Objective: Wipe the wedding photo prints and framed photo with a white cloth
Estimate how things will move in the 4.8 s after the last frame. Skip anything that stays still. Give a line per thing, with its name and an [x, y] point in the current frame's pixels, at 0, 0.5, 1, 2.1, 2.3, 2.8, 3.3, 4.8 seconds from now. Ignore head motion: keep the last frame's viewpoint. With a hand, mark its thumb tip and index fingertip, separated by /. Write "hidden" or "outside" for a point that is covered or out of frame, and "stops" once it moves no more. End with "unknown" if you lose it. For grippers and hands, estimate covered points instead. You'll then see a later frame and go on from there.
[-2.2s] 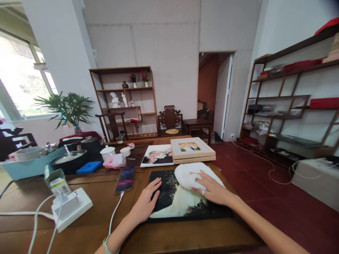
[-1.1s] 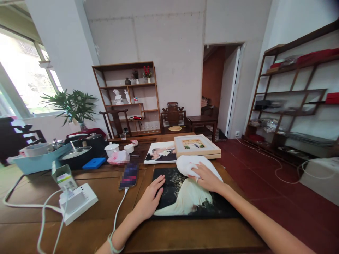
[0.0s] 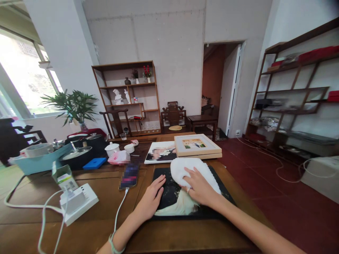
white cloth: [193, 174] [191, 188] [195, 186] [191, 208] [192, 194] [185, 196] [207, 186] [210, 192]
left hand: [163, 188]/[168, 180] [163, 188]/[169, 180] [163, 187]/[169, 179] [164, 187]/[171, 180] [164, 187]/[170, 180] [161, 181]/[164, 171] [167, 189]/[170, 182] [167, 188]/[170, 180]
right hand: [185, 187]/[181, 183] [181, 206]/[179, 200] [183, 203]/[176, 196] [180, 237]/[173, 227] [187, 215]/[179, 210] [178, 218]/[170, 213] [201, 199]/[199, 199] [210, 214]/[204, 215]

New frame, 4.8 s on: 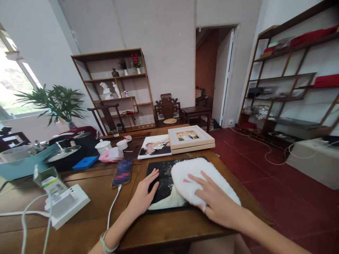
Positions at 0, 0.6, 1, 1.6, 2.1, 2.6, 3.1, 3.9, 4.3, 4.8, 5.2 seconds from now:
white cloth: [202, 183] [199, 160] [207, 189] [198, 161] [193, 202] [191, 159] [188, 202] [185, 186] [183, 184] [175, 164] [186, 201]
right hand: [202, 204]/[196, 205] [196, 172]/[192, 170] [218, 215]/[204, 213] [196, 171]/[193, 172] [207, 233]/[190, 231] [185, 168]/[183, 170] [192, 237]/[177, 229] [180, 211]/[170, 204] [178, 205]/[168, 197] [167, 176]/[163, 172] [175, 236]/[169, 221]

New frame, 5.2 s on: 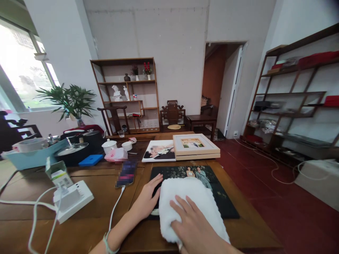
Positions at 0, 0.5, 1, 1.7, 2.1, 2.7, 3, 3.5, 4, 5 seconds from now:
white cloth: [190, 209] [189, 173] [188, 205] [166, 168] [192, 168] [206, 201] [204, 170] [216, 197] [212, 172] [201, 166]
right hand: [178, 244]/[172, 228] [177, 185]/[173, 180] [194, 236]/[183, 230] [155, 171]/[156, 174] [186, 173]/[184, 173] [212, 229]/[204, 227] [199, 181]/[200, 181] [228, 225]/[211, 219] [207, 181]/[205, 181] [196, 175]/[195, 177]

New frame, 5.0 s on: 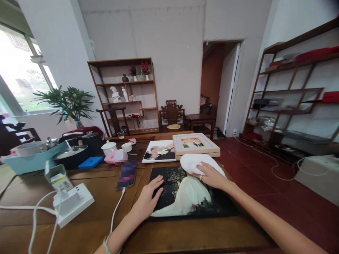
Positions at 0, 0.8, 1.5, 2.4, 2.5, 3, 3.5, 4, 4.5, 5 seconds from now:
white cloth: [201, 166] [191, 168] [189, 187] [195, 184] [196, 174] [185, 210] [188, 171] [186, 169] [206, 192] [204, 166]
left hand: [162, 188]/[166, 181] [161, 189]/[165, 181] [161, 189]/[166, 180] [161, 189]/[166, 181] [161, 188]/[166, 180] [157, 183]/[162, 174] [164, 190]/[168, 181] stops
right hand: [197, 175]/[196, 177] [181, 175]/[182, 177] [182, 206]/[178, 202] [194, 201]/[183, 198] [190, 187]/[183, 184] [194, 242]/[182, 244] [177, 168]/[177, 167] [177, 171]/[176, 170] [199, 208]/[197, 209] [197, 172]/[197, 175]

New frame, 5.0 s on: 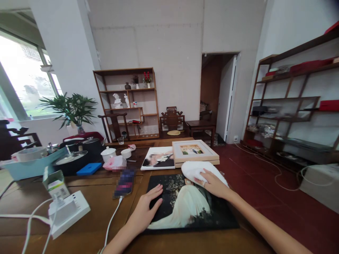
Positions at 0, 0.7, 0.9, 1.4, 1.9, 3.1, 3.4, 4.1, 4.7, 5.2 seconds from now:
white cloth: [203, 174] [202, 195] [202, 176] [203, 219] [199, 185] [193, 206] [210, 184] [201, 197] [168, 178] [207, 182]
right hand: [196, 181]/[196, 183] [198, 212]/[196, 212] [195, 184]/[196, 186] [205, 249]/[198, 251] [191, 198]/[186, 197] [195, 233]/[183, 230] [199, 192]/[193, 189] [192, 208]/[192, 211] [156, 173]/[158, 175] [201, 192]/[197, 193]

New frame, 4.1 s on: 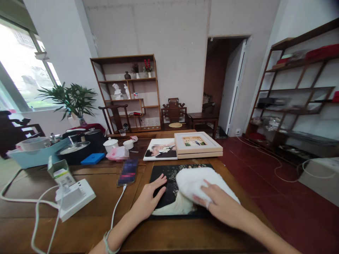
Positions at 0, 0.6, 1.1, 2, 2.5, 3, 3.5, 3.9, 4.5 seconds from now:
white cloth: [204, 186] [170, 168] [210, 172] [206, 174] [208, 184] [211, 175] [208, 189] [198, 173] [192, 172]
right hand: [196, 197]/[195, 199] [159, 163]/[161, 165] [204, 182]/[200, 182] [201, 187]/[201, 188] [202, 197]/[205, 200] [203, 184]/[202, 185] [202, 204]/[204, 207] [188, 183]/[187, 185] [182, 181]/[180, 180]

